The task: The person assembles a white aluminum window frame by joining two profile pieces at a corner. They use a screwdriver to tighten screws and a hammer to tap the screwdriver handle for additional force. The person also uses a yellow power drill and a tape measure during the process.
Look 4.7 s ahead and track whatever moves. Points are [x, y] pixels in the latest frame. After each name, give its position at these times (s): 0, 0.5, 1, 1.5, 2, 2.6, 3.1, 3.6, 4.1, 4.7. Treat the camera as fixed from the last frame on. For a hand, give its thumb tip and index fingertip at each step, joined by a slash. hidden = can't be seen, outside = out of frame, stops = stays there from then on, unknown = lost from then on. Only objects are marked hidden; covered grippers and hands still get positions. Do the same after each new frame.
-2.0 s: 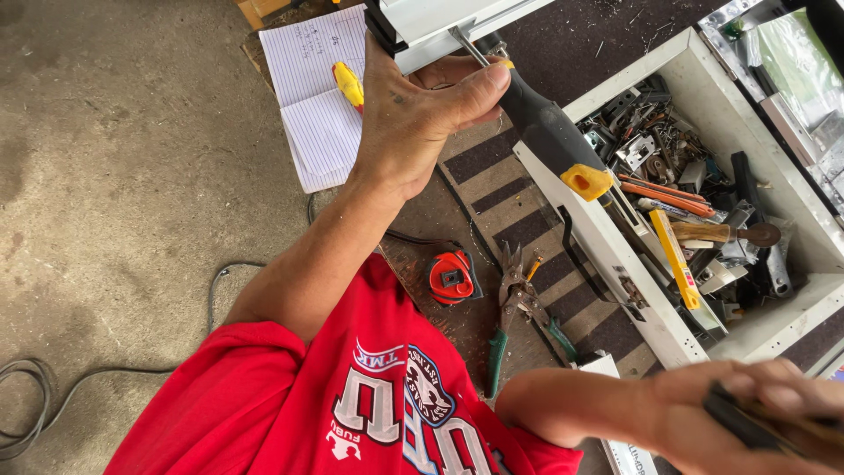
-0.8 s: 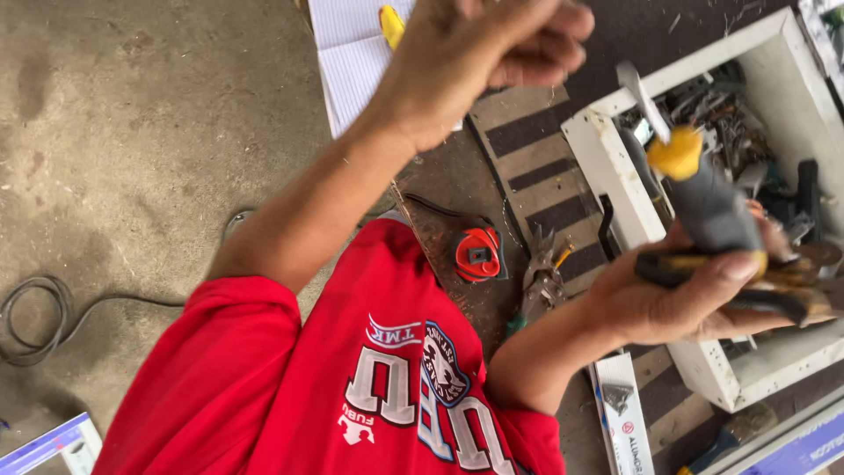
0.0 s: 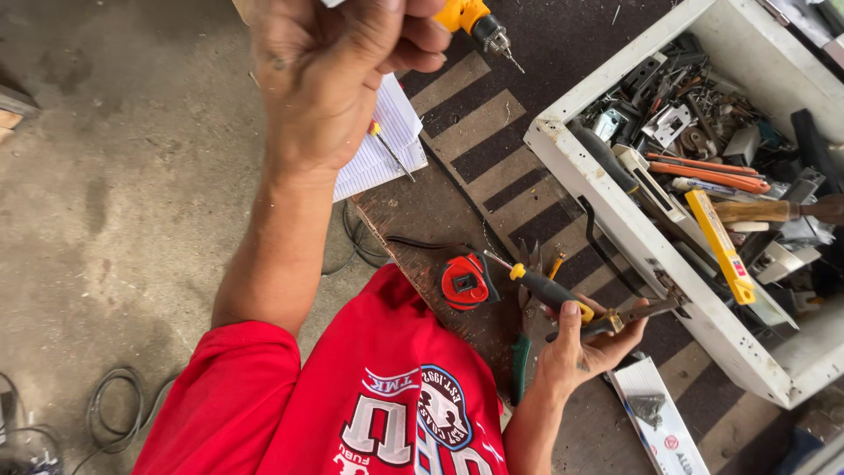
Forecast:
long white aluminum profile: [335, 3] outside outside outside outside outside outside outside outside outside
black and yellow screwdriver: [543, 288] [556, 286] [551, 287] [550, 284] [553, 279] [562, 277] [569, 273] hidden hidden hidden
pliers with yellow and black handles: [617, 321] [616, 323] [612, 324] [609, 318] [615, 307] [628, 303] [623, 293] [615, 296] [606, 301] [606, 301]
black plastic end cap: hidden hidden outside outside [299, 6] [307, 23] [377, 58] [444, 152] [429, 158] [410, 180]
left hand: outside/[405, 0] outside outside [328, 17]/outside [366, 28]/outside [391, 63]/outside [430, 90]/[409, 20] [447, 188]/[413, 121] [445, 180]/[411, 148] [409, 183]/[413, 168]
right hand: [571, 305]/[641, 305] [569, 307]/[635, 306] [564, 315]/[629, 309] [567, 303]/[628, 297] [572, 295]/[633, 290] [588, 289]/[651, 288] [585, 281]/[641, 267] [537, 88]/[527, 74] [526, 105]/[522, 97] [510, 122]/[506, 112]

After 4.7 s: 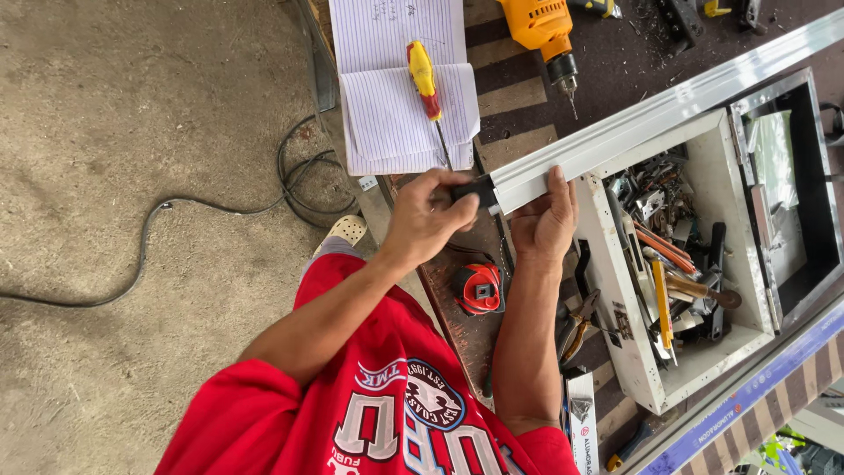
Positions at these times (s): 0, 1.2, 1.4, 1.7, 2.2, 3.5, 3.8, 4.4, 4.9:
long white aluminum profile: [666, 110] [611, 128] [610, 129] [619, 122] [628, 120] [555, 153] [549, 160] [523, 169] [498, 184]
black plastic end cap: [475, 194] [414, 208] [393, 207] [418, 194] [456, 192] hidden hidden hidden hidden
left hand: [478, 199]/[477, 182] [414, 237]/[390, 187] [389, 229]/[366, 185] [419, 204]/[417, 180] [454, 198]/[449, 191] [413, 203]/[426, 178] [412, 210]/[422, 184] [405, 210]/[406, 180] [372, 198]/[371, 168]
right hand: [561, 171]/[556, 158] [532, 176]/[533, 160] [526, 174]/[529, 163] [535, 175]/[537, 160] [539, 172]/[538, 159] [467, 370]/[491, 364] [471, 452]/[486, 454] outside outside

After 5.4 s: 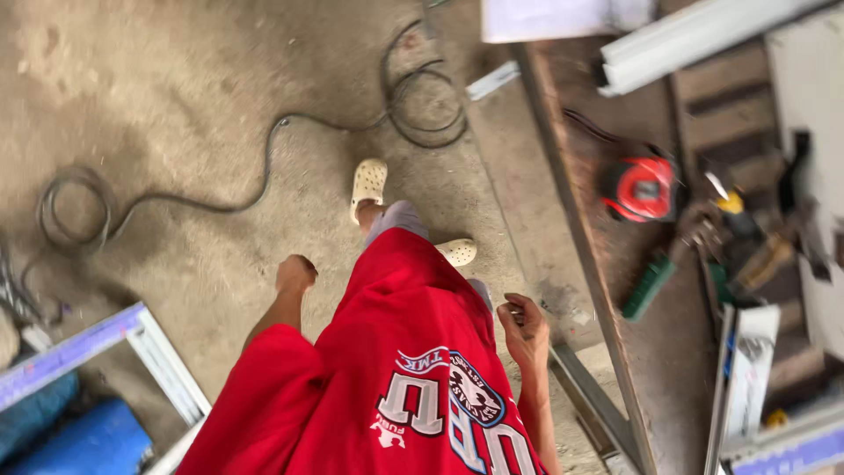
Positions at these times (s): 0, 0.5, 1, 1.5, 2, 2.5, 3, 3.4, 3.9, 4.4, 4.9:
long white aluminum profile: [705, 33] [705, 33] [705, 33] [705, 33] [705, 33] [705, 33] [705, 33] [705, 33] [705, 33] [746, 48] [818, 22]
short white aluminum profile with ALUMDRAGON label: [748, 383] [748, 383] [748, 383] [748, 383] [748, 383] [748, 383] [748, 383] [748, 383] [748, 383] [732, 455] outside
left hand: [321, 266]/[318, 263] [275, 164]/[273, 166] [273, 166]/[274, 166] [322, 162]/[315, 159] [267, 118]/[249, 115] [285, 71]/[278, 61] [418, 84]/[421, 59] [456, 66]/[466, 44] [521, 58]/[539, 37] [597, 101]/[604, 36] [604, 99]/[604, 47]
right hand: [501, 302]/[508, 289] [391, 205]/[394, 198] [363, 139]/[365, 137] [360, 173]/[368, 168] [345, 125]/[384, 94] outside [613, 72]/[629, 62] [577, 33]/[576, 25] [630, 257]/[648, 257] [754, 451]/[725, 463] [660, 464]/outside

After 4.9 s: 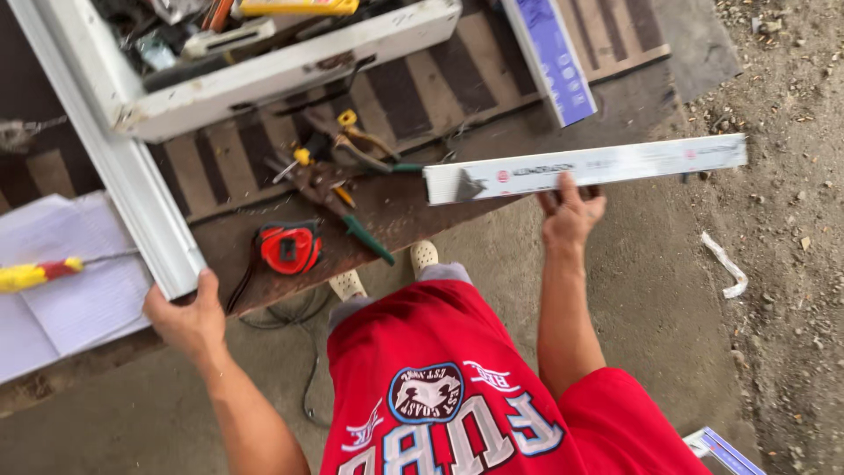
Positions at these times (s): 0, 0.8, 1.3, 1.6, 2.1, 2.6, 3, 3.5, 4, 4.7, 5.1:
long white aluminum profile: [108, 142] [99, 219] [67, 217] [61, 203] [76, 140] [65, 116] [60, 129] [51, 155] [52, 195] [80, 215] [67, 215]
short white aluminum profile with ALUMDRAGON label: [587, 168] [394, 228] [381, 210] [387, 191] [389, 151] [369, 137] [340, 136] [291, 132] [324, 142] [322, 164] [296, 124]
left hand: [205, 264]/[161, 270] [149, 295]/[135, 258] [166, 319]/[104, 248] [194, 328]/[102, 245] [226, 290]/[123, 221] [213, 271]/[109, 215] [190, 276]/[78, 225] [161, 260]/[23, 252] [154, 281]/[54, 261] [194, 274]/[63, 263] [149, 265]/outside
right hand: [565, 170]/[589, 173] [399, 237]/[421, 212] [399, 212]/[414, 192] [412, 190]/[430, 167] [435, 138]/[440, 122] [419, 113]/[427, 94] [393, 111]/[400, 80] [349, 108]/[354, 85] [357, 137]/[380, 103] [365, 156]/[404, 113] [407, 95]/[386, 61]

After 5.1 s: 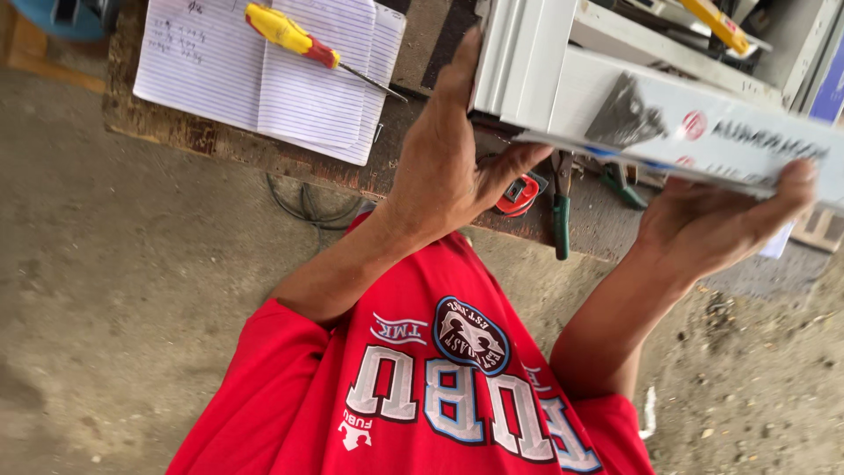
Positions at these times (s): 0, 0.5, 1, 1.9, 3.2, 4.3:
long white aluminum profile: [525, 59] outside hidden hidden [497, 39] [558, 110]
short white aluminum profile with ALUMDRAGON label: [699, 125] [717, 32] outside hidden [672, 175] [660, 176]
small metal screw: [378, 133] hidden hidden hidden hidden [438, 142]
left hand: [552, 152]/[470, 33] [687, 69]/outside [775, 38]/outside [822, 29]/outside [495, 161]/[457, 126] [449, 169]/[453, 163]
right hand: [810, 176]/[787, 132] [827, 105]/[815, 74] outside outside [595, 173]/[620, 170] [584, 215]/[598, 195]

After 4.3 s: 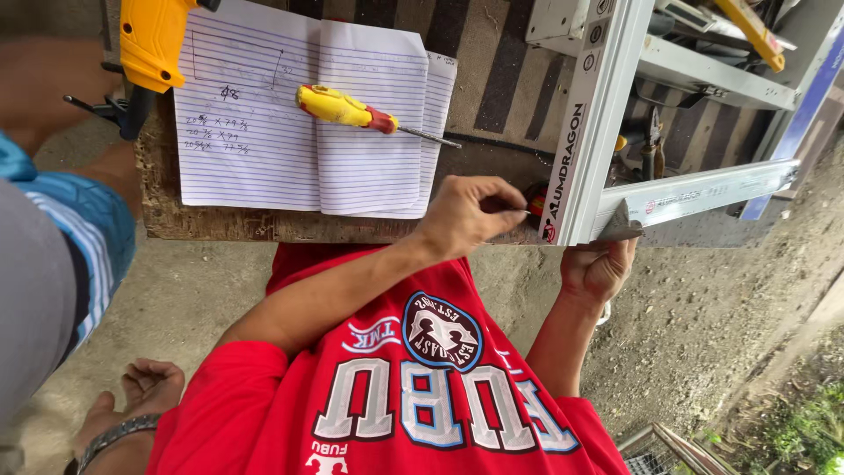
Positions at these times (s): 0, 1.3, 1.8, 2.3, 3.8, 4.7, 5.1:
long white aluminum profile: [596, 119] [570, 130] [582, 126] [583, 124] [567, 142] [559, 131] [547, 130]
short white aluminum profile with ALUMDRAGON label: [699, 194] [696, 197] [693, 195] [689, 205] [700, 217] [712, 229] [709, 228]
yellow and red screwdriver: [360, 115] [360, 115] [360, 115] [360, 115] [421, 211] [438, 214] [447, 205]
left hand: [520, 216]/[521, 208] [533, 215]/[535, 204] [526, 241]/[544, 195] [553, 249]/[545, 181] [409, 230]/[412, 200] [429, 199]/[431, 219] [426, 221]/[437, 198]
right hand: [627, 228]/[635, 204] [605, 232]/[624, 210] [605, 226]/[624, 205] [605, 228]/[630, 207] [603, 248]/[628, 225] [600, 240]/[638, 228] [590, 233]/[627, 223]

